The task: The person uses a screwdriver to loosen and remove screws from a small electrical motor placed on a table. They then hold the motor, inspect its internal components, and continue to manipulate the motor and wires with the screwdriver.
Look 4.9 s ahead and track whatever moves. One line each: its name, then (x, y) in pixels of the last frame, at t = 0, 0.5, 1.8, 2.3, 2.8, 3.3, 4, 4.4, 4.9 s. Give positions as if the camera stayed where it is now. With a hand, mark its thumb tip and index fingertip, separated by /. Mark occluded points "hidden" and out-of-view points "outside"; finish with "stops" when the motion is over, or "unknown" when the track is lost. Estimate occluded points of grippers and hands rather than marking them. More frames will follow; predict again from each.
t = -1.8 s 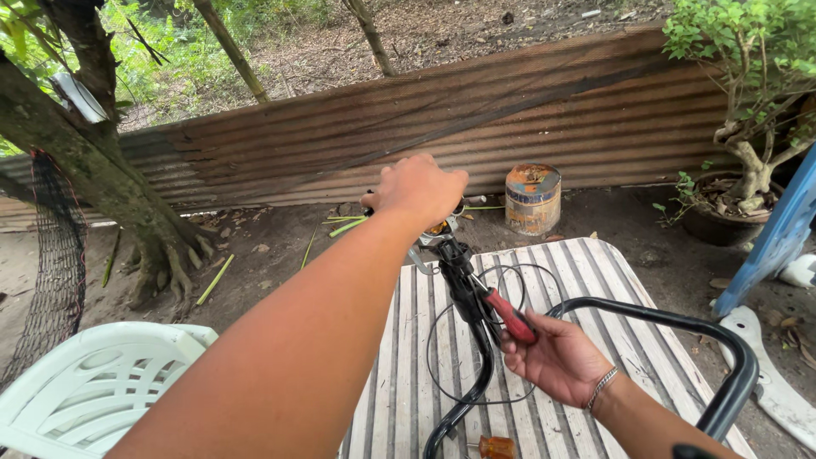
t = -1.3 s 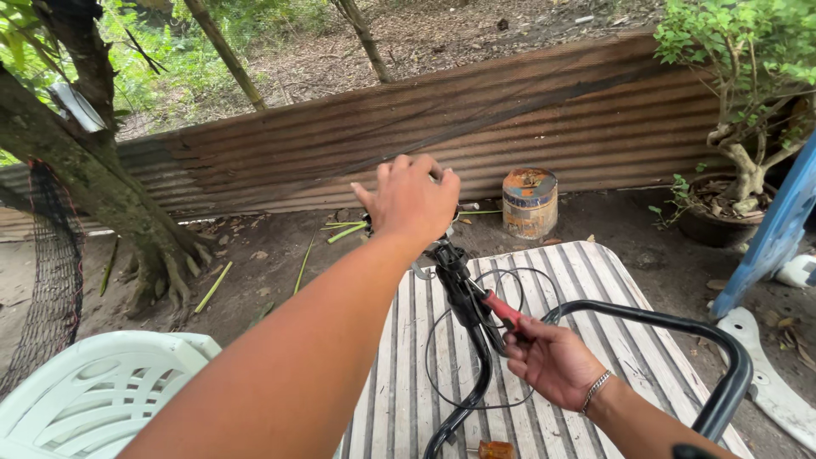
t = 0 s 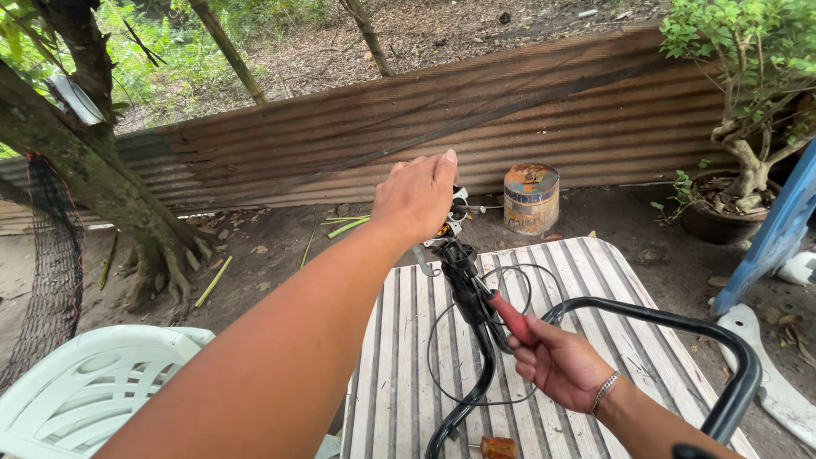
red-handled screwdriver: (507, 314) (510, 314) (514, 306) (517, 309) (515, 308) (522, 315) (511, 319) (519, 311) (526, 311)
left hand: (450, 153)/(445, 177) (448, 156)/(452, 181) (454, 158)/(451, 176) (457, 157)/(453, 177) (456, 153)/(453, 172) (463, 157)/(458, 172) stops
right hand: (529, 309)/(518, 323) (539, 311)/(521, 326) (544, 310)/(519, 310) (539, 310)/(517, 313) (540, 308)/(522, 316) (537, 308)/(526, 332) (537, 316)/(518, 333) (544, 317)/(530, 328) (548, 298)/(538, 325)

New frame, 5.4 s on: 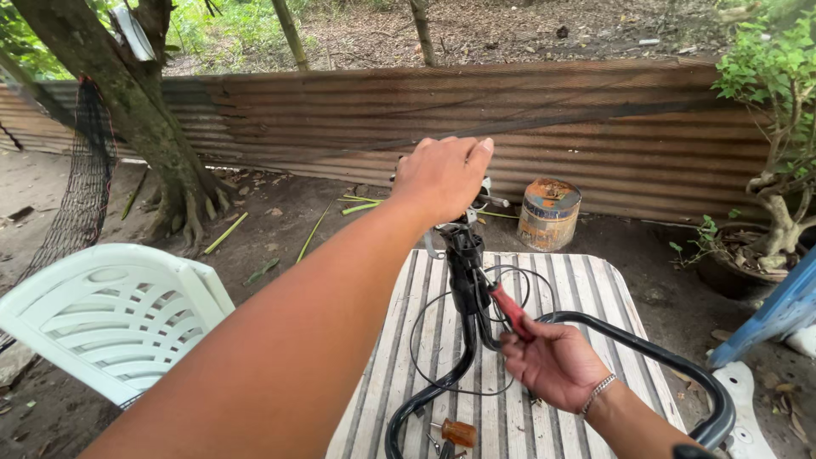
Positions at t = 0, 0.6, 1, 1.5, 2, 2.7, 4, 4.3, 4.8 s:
left hand: (485, 144)/(476, 163) (493, 154)/(480, 165) (491, 152)/(477, 164) (487, 150)/(476, 164) (488, 150)/(475, 164) (494, 152)/(482, 166) stops
right hand: (533, 315)/(512, 323) (536, 309)/(527, 334) (534, 310)/(515, 341) (538, 315)/(522, 325) (535, 307)/(515, 317) (535, 319)/(518, 328) (537, 318)/(522, 329) (539, 320)/(520, 322) (534, 324)/(518, 334)

